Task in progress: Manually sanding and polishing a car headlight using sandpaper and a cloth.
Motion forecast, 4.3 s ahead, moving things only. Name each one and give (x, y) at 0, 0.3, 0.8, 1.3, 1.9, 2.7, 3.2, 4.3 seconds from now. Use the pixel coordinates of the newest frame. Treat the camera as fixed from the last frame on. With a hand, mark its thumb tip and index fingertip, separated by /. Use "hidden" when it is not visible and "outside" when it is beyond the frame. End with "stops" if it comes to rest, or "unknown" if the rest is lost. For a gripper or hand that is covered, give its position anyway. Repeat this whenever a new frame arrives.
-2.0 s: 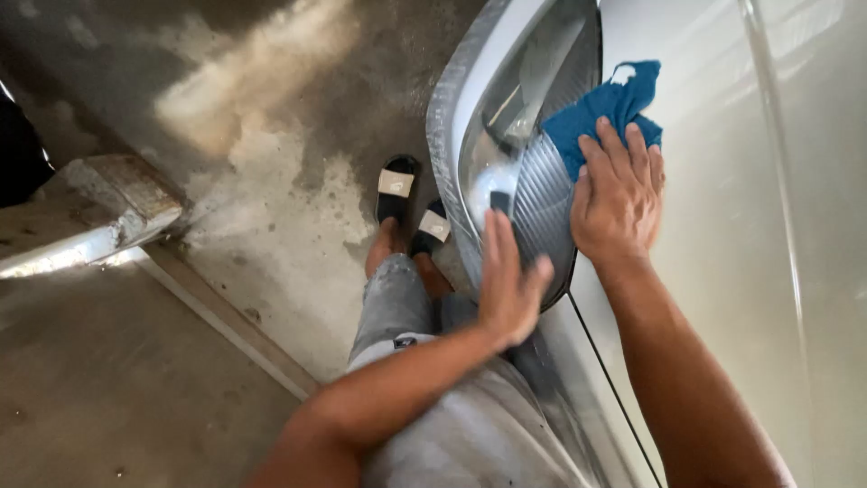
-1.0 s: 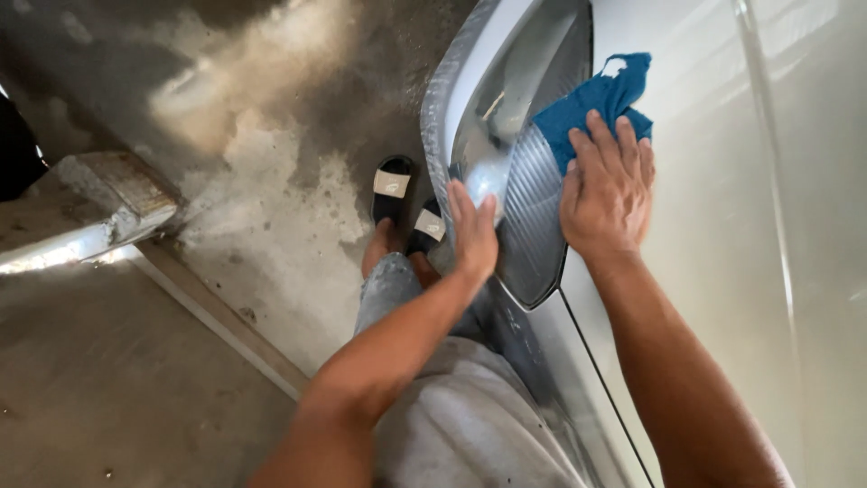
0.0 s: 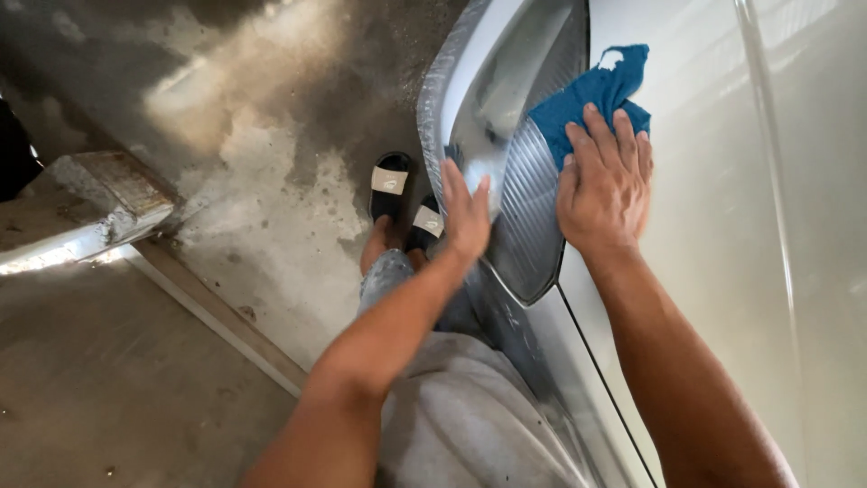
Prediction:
blue cloth: (592, 106) (596, 103) (596, 103) (599, 101) (605, 105) (614, 97) (618, 91) (523, 4)
dark folded sandpaper: (451, 157) (509, 222) (498, 144) (519, 87) (524, 102) (538, 228) (528, 195) (492, 117)
left hand: (486, 182)/(447, 160) (546, 283)/(495, 225) (543, 225)/(491, 156) (549, 144)/(511, 89) (553, 160)/(513, 102) (547, 298)/(532, 234) (534, 256)/(520, 191) (507, 128)/(482, 92)
right hand: (570, 163)/(572, 127) (573, 160)/(574, 124) (575, 159)/(576, 124) (574, 155)/(582, 121) (578, 155)/(587, 122) (585, 147)/(598, 113) (581, 142)/(601, 108) (503, 61)/(506, 40)

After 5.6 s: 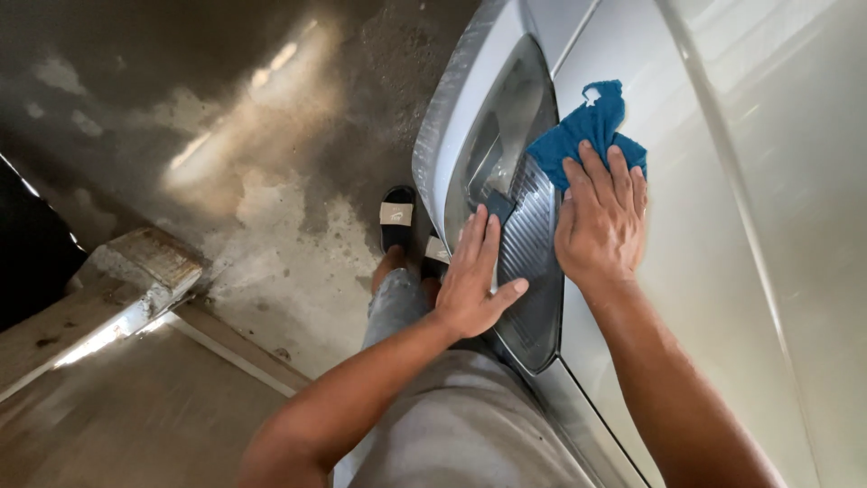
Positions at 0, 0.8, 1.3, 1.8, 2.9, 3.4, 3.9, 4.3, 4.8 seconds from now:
blue cloth: (588, 141) (597, 138) (604, 132) (609, 129) (502, 87) (478, 264) (499, 331) (493, 416) (426, 478)
dark folded sandpaper: (499, 209) (516, 95) (525, 85) (536, 102) (460, 240) (396, 325) (408, 401) (380, 427) (396, 436)
left hand: (526, 274)/(491, 207) (537, 136)/(506, 96) (550, 134)/(518, 92) (566, 166)/(532, 107) (459, 269)/(455, 233) (388, 350)/(391, 314) (398, 418)/(405, 377) (362, 447)/(385, 398) (405, 456)/(423, 416)
right hand: (572, 196)/(571, 157) (573, 196)/(579, 157) (576, 193)/(587, 151) (579, 191)/(593, 147) (470, 143)/(484, 111) (482, 314)/(468, 277) (514, 373)/(496, 349) (511, 413)/(503, 390) (455, 472)/(448, 459)

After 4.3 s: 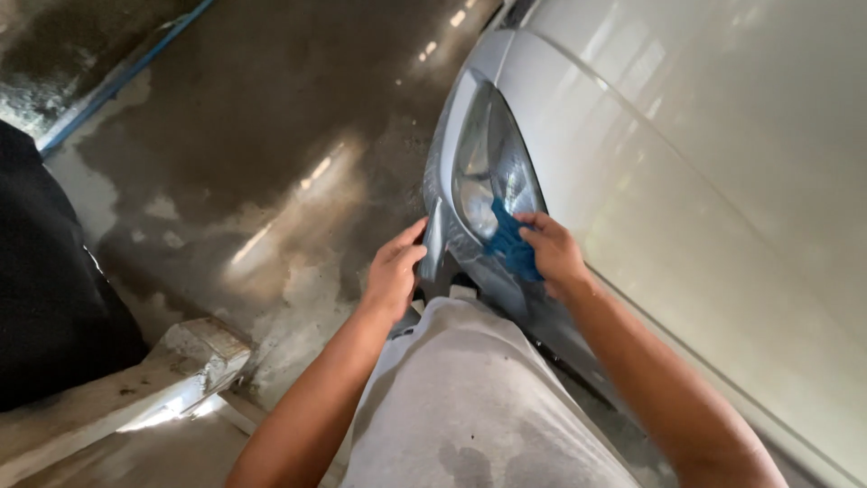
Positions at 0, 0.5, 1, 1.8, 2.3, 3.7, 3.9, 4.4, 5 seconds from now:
blue cloth: (512, 244) (471, 264) (525, 223) (559, 152) (563, 144) stops
dark folded sandpaper: (432, 240) (446, 264) (467, 263) (489, 211) (531, 201) (530, 203) (513, 184) (523, 184) (503, 155)
left hand: (423, 250)/(433, 222) (454, 274)/(462, 247) (463, 274)/(466, 249) (494, 237)/(482, 210) (574, 234)/(535, 209) (576, 245)/(533, 213) (555, 212)/(513, 189) (569, 220)/(528, 188) (542, 176)/(501, 161)
right hand: (522, 230)/(513, 220) (489, 249)/(482, 238) (533, 192)/(522, 182) (562, 159)/(554, 132) (563, 152)/(561, 128) (552, 157)/(556, 132) (550, 163)/(556, 134) (557, 157)/(558, 135) (560, 154)/(560, 134)

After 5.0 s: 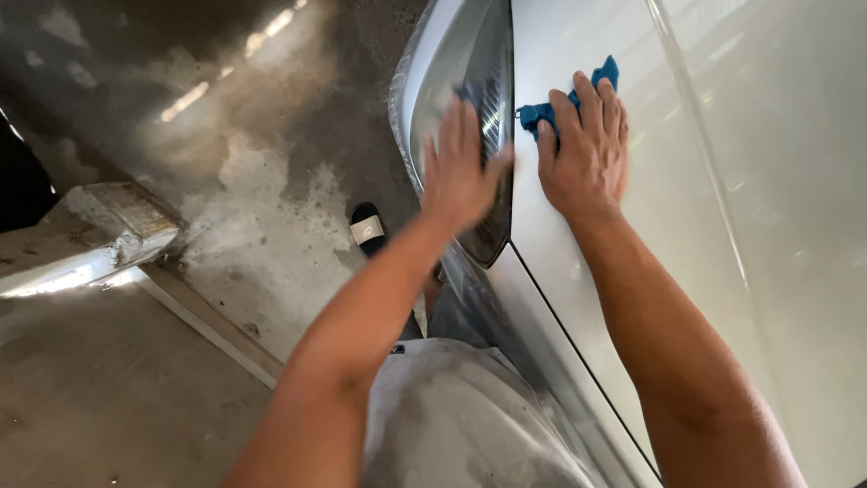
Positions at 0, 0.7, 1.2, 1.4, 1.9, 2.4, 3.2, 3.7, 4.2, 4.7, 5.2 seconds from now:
blue cloth: (559, 107) (561, 106) (559, 107) (557, 104) (555, 105) (552, 106) (552, 102) (557, 102) (563, 101) (562, 91) (564, 85)
dark folded sandpaper: (467, 99) (460, 136) (433, 166) (450, 213) (446, 208) (440, 212) (452, 227) (469, 202) (482, 193) (488, 149) (488, 82)
left hand: (511, 150)/(465, 105) (509, 197)/(461, 150) (475, 182)/(430, 167) (494, 239)/(448, 218) (487, 223)/(445, 210) (473, 224)/(442, 217) (482, 236)/(442, 223) (523, 266)/(472, 210) (519, 258)/(480, 193) (515, 212)/(482, 148) (503, 157)/(486, 92)
right hand: (544, 127)/(554, 94) (544, 128)/(553, 93) (540, 128)/(551, 95) (538, 127)/(550, 93) (536, 127)/(548, 93) (535, 128)/(547, 94) (535, 121)/(547, 90) (537, 126)/(550, 93) (542, 125)/(554, 91) (544, 115)/(558, 80) (544, 107)/(558, 75)

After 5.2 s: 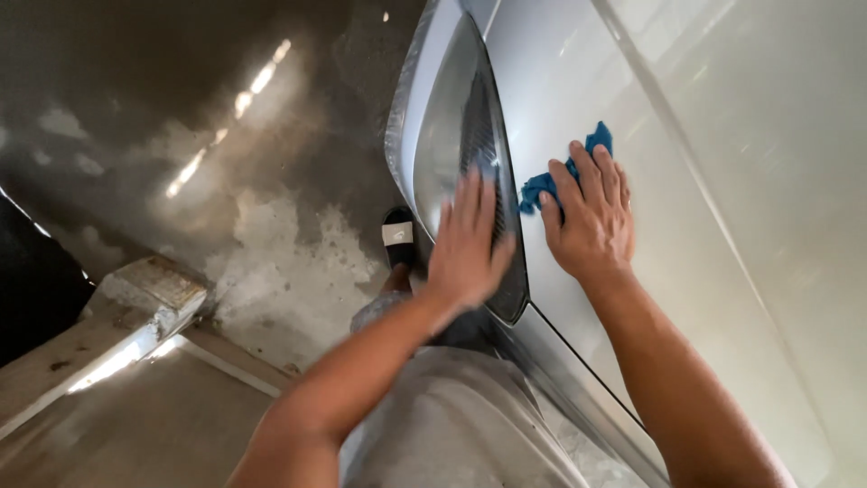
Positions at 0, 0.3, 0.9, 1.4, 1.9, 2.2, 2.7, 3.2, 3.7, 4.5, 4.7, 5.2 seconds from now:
blue cloth: (561, 174) (557, 172) (555, 172) (548, 194) (490, 291) (446, 163) (429, 54) outside outside outside outside hidden
dark folded sandpaper: (485, 171) (477, 89) (483, 84) (466, 224) (444, 261) (412, 154) (407, 28) outside outside outside outside outside
left hand: (512, 240)/(484, 180) (503, 141)/(474, 93) (500, 144)/(487, 93) (463, 251)/(466, 212) (440, 275)/(449, 236) (406, 168)/(423, 132) (392, 41)/(428, 11) outside outside outside outside outside
right hand: (545, 196)/(553, 165) (545, 194)/(554, 163) (543, 195)/(553, 163) (531, 216)/(546, 181) (486, 294)/(493, 264) (447, 159)/(456, 136) (435, 43)/(457, 21) outside outside outside outside unknown

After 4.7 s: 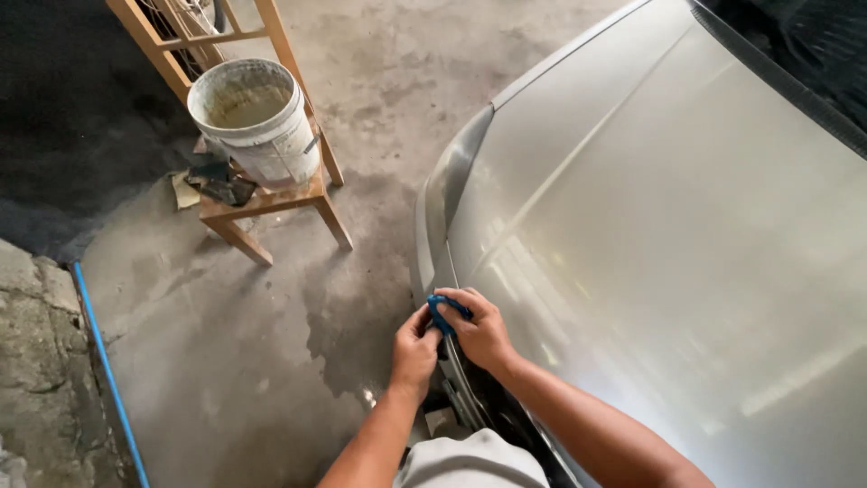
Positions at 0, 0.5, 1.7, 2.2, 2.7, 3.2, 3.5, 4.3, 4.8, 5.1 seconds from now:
blue cloth: (447, 310) (383, 206) (196, 8) (190, 15) (256, 103) (204, 40) (225, 73) (181, 3) (259, 105) (273, 121)
dark folded sandpaper: (433, 328) (383, 233) (232, 77) (216, 77) (224, 85) (233, 103) (226, 99) (223, 91) (235, 114) (235, 111)
left hand: (439, 324)/(440, 301) (386, 229)/(390, 210) (230, 68)/(230, 56) (213, 78)/(219, 72) (221, 84)/(227, 79) (232, 102)/(235, 100) (225, 98)/(228, 95) (228, 78)/(235, 74) (234, 111)/(234, 111) (232, 111)/(235, 109)
right hand: (440, 307)/(439, 295) (385, 198)/(385, 187) (197, 0)/outside outside (264, 113)/(260, 116) (217, 32)/(211, 28) (244, 69)/(238, 65) outside (272, 100)/(279, 84) (274, 130)/(286, 120)

